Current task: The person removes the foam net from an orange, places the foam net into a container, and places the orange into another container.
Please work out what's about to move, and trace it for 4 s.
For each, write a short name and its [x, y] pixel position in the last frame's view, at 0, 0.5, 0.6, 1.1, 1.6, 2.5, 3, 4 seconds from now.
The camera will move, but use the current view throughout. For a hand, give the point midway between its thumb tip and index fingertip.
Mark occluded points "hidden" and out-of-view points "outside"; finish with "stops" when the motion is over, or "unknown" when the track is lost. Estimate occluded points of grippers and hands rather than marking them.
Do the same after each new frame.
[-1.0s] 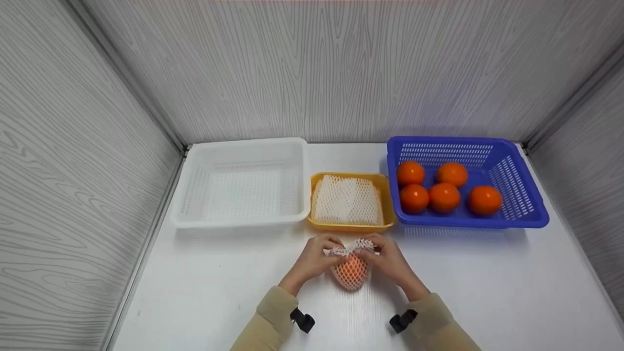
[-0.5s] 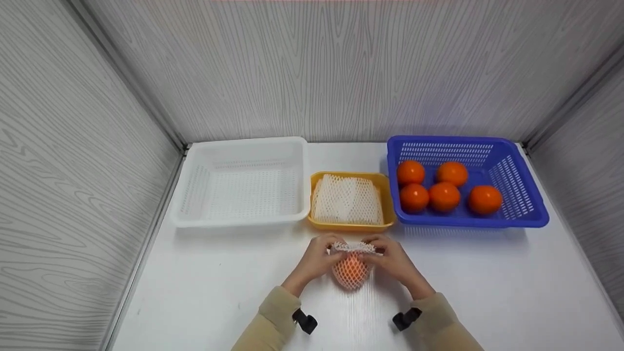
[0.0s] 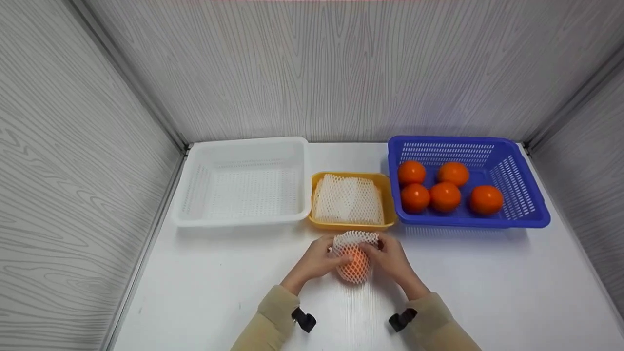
white foam net: [354, 255] [355, 254] [356, 254] [357, 249] [357, 248] [354, 206] [358, 197] [357, 201]
left hand: [348, 247] [345, 244] [346, 243] [348, 244] [344, 238] [341, 201] [344, 182] [350, 206]
right hand: [356, 237] [357, 241] [358, 242] [358, 238] [356, 249] [354, 255] stops

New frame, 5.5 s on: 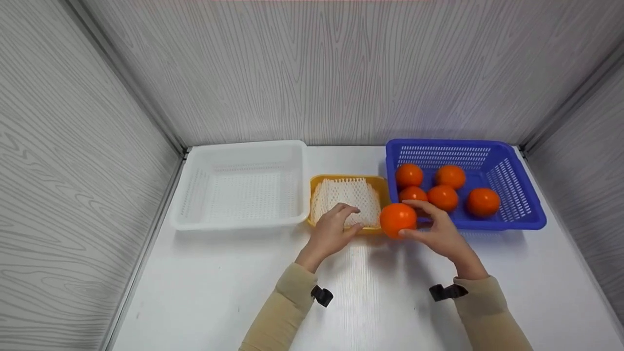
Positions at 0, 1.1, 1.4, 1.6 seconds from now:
orange: [398, 220] [437, 178] [445, 172] hidden
left hand: [357, 213] [395, 225] [399, 224] unknown
right hand: [396, 212] [435, 167] [443, 159] unknown

